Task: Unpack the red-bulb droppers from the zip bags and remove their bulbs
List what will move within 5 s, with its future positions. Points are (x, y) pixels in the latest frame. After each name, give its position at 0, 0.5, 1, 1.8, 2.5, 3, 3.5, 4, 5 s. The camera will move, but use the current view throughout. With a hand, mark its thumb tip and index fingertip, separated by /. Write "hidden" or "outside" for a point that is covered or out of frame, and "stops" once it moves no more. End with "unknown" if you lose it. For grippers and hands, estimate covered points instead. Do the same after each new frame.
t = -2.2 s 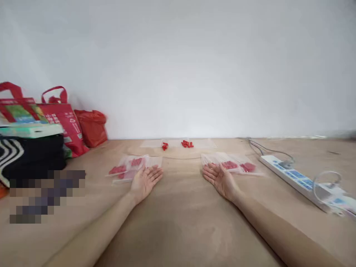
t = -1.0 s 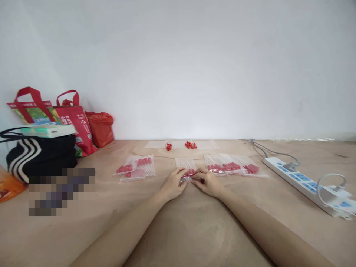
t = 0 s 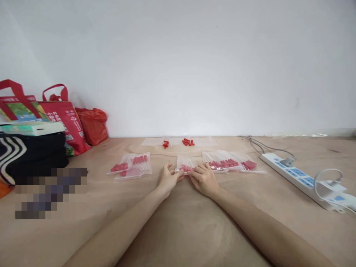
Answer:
clear zip bag: (186, 165) (187, 165) (188, 166) (189, 166) (189, 165) (190, 165) (190, 166) (181, 185) (171, 181)
left hand: (183, 170)/(173, 165) (184, 169)/(174, 163) (188, 172)/(176, 162) (186, 172)/(178, 162) (184, 172)/(177, 159) (183, 171)/(176, 160) (183, 176)/(178, 162) (183, 180)/(190, 172) (187, 183)/(186, 186)
right hand: (190, 175)/(188, 176) (185, 174)/(181, 173) (188, 171)/(188, 177) (189, 171)/(188, 174) (184, 173)/(182, 171) (186, 172)/(184, 174) (186, 170)/(185, 175) (189, 185)/(183, 191) (190, 186)/(191, 179)

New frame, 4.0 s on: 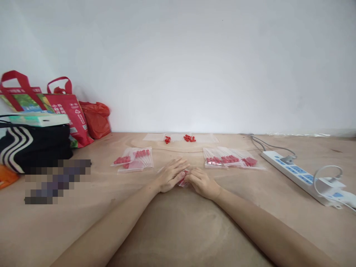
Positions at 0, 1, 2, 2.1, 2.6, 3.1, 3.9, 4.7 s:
clear zip bag: (181, 178) (172, 174) (179, 174) (179, 175) (178, 176) (178, 176) (173, 173) (173, 173)
bunch of red-bulb droppers: hidden hidden hidden hidden (185, 174) (193, 176) (217, 161) (196, 159)
left hand: (184, 173)/(191, 166) (187, 177)/(186, 179) (180, 179)/(179, 168) (179, 179)/(179, 169) (179, 179)/(180, 170) (179, 181)/(181, 168) (171, 179)/(172, 167) (171, 179)/(172, 167)
right hand: (190, 178)/(184, 184) (190, 180)/(192, 173) (188, 182)/(185, 171) (188, 184)/(186, 175) (188, 184)/(188, 177) (196, 179)/(198, 174) (215, 164)/(217, 164) (192, 164)/(196, 161)

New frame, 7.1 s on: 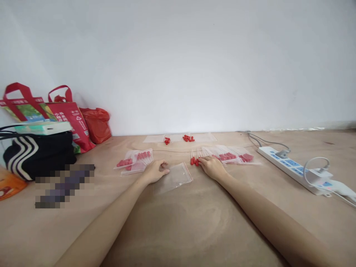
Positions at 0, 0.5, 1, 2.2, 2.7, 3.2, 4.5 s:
clear zip bag: (174, 178) (148, 158) (152, 157) stops
clear zip bag: (128, 159) (128, 159) (128, 159) (180, 195) (181, 195) stops
left hand: (169, 171)/(168, 167) (145, 156)/(141, 159) (125, 157)/(118, 161) (181, 170)/(180, 166) (188, 174)/(190, 175) (188, 174)/(189, 176) (188, 177)/(187, 178)
right hand: (200, 162)/(199, 164) (204, 166)/(201, 161) (204, 168)/(199, 159) (189, 177)/(190, 166) (188, 177)/(193, 180) (190, 179)/(190, 180) (197, 181)/(192, 174)

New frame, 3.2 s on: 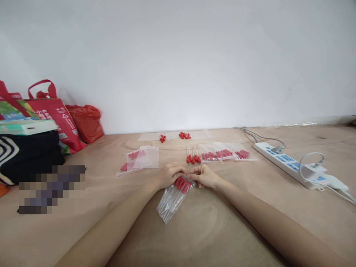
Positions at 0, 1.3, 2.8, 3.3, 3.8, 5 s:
clear zip bag: (174, 199) (176, 200) (178, 213) stops
left hand: (183, 173)/(184, 175) (184, 176)/(182, 178) (188, 186)/(189, 183) (188, 186)/(188, 182) (188, 186)/(189, 183) (182, 181)/(184, 177)
right hand: (186, 178)/(186, 179) (192, 180)/(188, 173) (188, 190)/(191, 178) (191, 185)/(191, 187) (194, 186)/(192, 189) (190, 186)/(192, 186)

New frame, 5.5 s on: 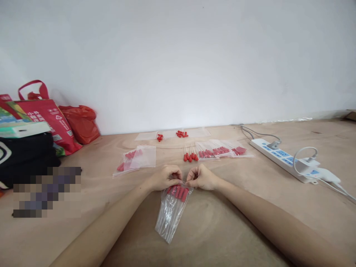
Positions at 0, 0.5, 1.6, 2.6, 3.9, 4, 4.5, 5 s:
clear zip bag: (173, 211) (174, 207) (174, 202) (177, 183) (176, 181) (173, 179) (172, 179) (169, 177)
bunch of red-bulb droppers: hidden hidden hidden hidden (180, 176) (183, 174) (185, 175) (194, 167)
left hand: (182, 183)/(180, 182) (183, 177)/(180, 180) (185, 176)/(185, 178) (176, 192)/(179, 171) (168, 179)/(167, 171) (167, 178)/(164, 171) (168, 180)/(165, 173) (163, 178)/(155, 175)
right hand: (187, 186)/(189, 184) (184, 180)/(187, 182) (187, 178)/(193, 182) (192, 190)/(187, 181) (185, 184)/(184, 178) (186, 180)/(184, 176) (184, 174)/(184, 170) (196, 166)/(197, 164)

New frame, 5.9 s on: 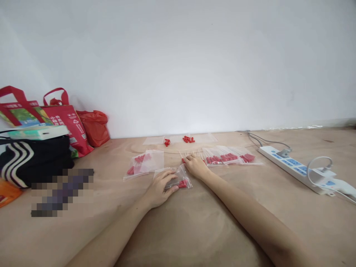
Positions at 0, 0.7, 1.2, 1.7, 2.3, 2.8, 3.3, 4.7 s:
clear zip bag: (176, 179) (177, 183) (179, 185) (179, 185) (181, 186) (179, 183) (180, 180) (145, 167)
clear zip bag: (142, 161) (142, 161) (142, 161) (142, 161) (142, 161) (142, 161) (142, 161) (130, 157)
bunch of red-bulb droppers: (179, 185) (179, 185) (185, 196) (187, 189) (209, 154) (195, 159) (190, 159) (190, 159)
left hand: (178, 187)/(179, 179) (179, 186)/(185, 182) (179, 187)/(184, 179) (180, 189)/(183, 179) (183, 193)/(189, 179) (182, 186)/(183, 172) (182, 184)/(179, 169) (125, 143)/(121, 142)
right hand: (186, 164)/(184, 164) (190, 188)/(188, 188) (191, 200)/(185, 194) (191, 191)/(184, 188) (213, 155)/(211, 154) (193, 160)/(195, 163) (191, 168)/(193, 174) (202, 180)/(199, 170)

